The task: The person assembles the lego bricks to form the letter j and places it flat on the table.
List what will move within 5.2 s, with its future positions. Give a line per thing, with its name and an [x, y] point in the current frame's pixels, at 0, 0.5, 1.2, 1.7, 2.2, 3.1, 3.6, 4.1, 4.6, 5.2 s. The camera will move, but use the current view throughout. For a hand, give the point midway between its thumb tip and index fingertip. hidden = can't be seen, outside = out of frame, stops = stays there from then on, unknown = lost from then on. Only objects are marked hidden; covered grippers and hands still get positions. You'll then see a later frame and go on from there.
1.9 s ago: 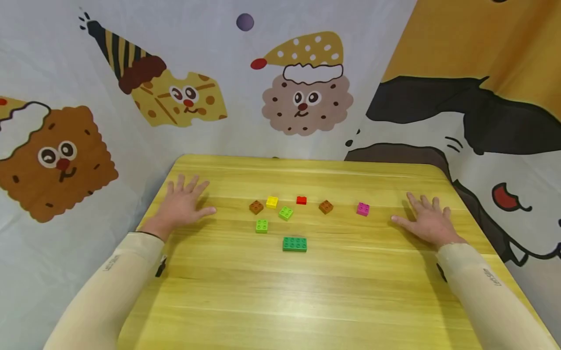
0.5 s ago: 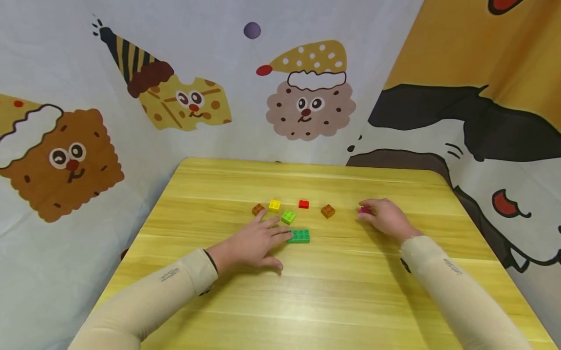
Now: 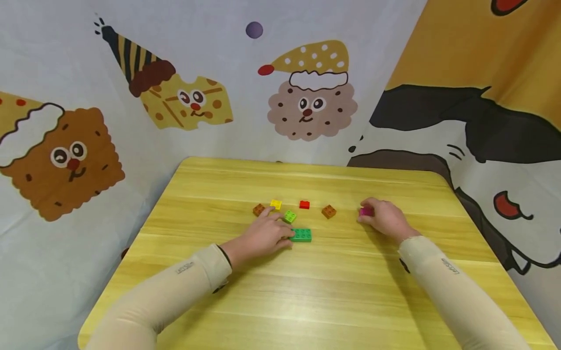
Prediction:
magenta square lego brick: [366, 211] [360, 210] [316, 222] [311, 231] stops
right hand: [362, 213] [359, 211] [317, 226] [313, 235] [313, 237] [308, 230] stops

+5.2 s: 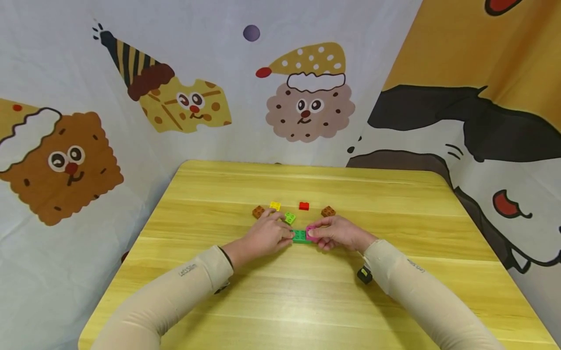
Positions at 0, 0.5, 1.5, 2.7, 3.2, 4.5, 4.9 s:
lime green square lego brick: hidden hidden [264, 231] [285, 230] stops
left hand: [295, 241] [292, 240] [271, 235] [292, 232] [295, 238] stops
right hand: [309, 233] [309, 233] [310, 233] [309, 232] [309, 232] [321, 226] [335, 217]

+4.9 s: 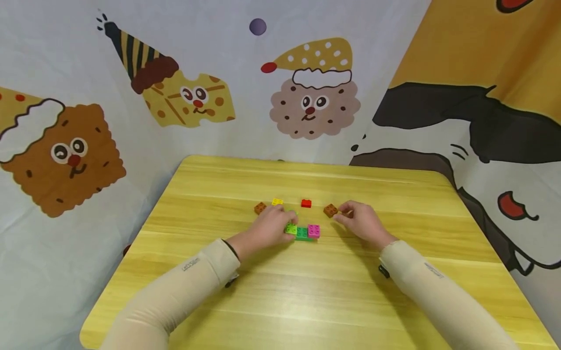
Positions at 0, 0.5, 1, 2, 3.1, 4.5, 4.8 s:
brown square lego brick: [330, 210] [330, 208] [319, 213] [314, 226] stops
right hand: [338, 216] [332, 211] [321, 216] [316, 217] [312, 223] stops

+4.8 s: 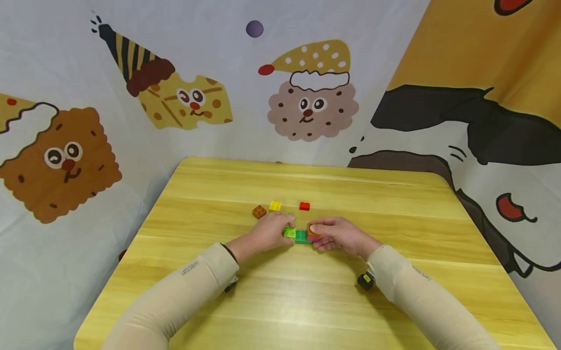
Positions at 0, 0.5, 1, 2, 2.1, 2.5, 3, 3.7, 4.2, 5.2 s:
lime green square lego brick: hidden hidden hidden hidden hidden [290, 218] [290, 217] [290, 212] [306, 219] [314, 226]
left hand: [295, 239] [295, 240] [295, 240] [295, 238] [295, 238] [289, 216] [291, 221] [293, 215] [308, 223] [318, 228]

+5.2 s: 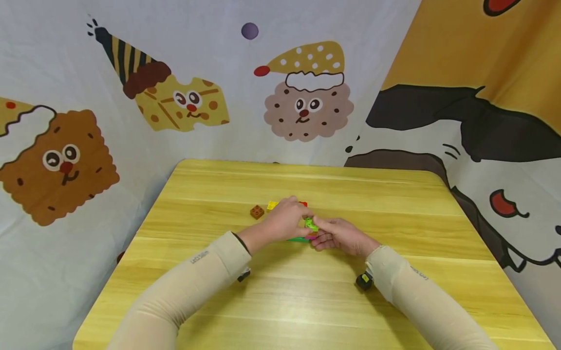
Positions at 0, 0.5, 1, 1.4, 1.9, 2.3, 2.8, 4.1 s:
left hand: [315, 227] [314, 229] [315, 229] [314, 231] [313, 233] [297, 210] [260, 212] [259, 214]

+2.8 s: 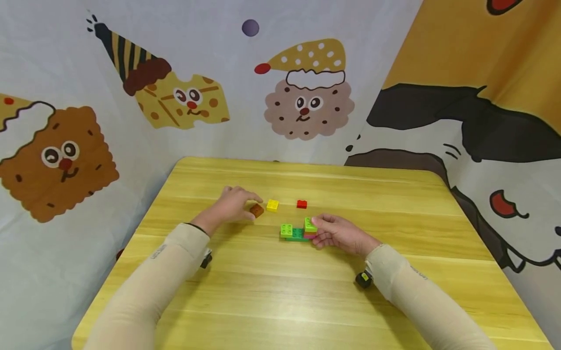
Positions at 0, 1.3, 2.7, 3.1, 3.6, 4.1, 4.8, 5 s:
magenta square lego brick: [310, 235] [309, 236] [306, 232] [301, 228] stops
brown square lego brick: [257, 210] [256, 210] [278, 199] [297, 208] [302, 211] stops
left hand: [260, 211] [259, 213] [281, 201] [301, 210] [306, 214] stops
right hand: [312, 223] [315, 225] [311, 222] [307, 217] stops

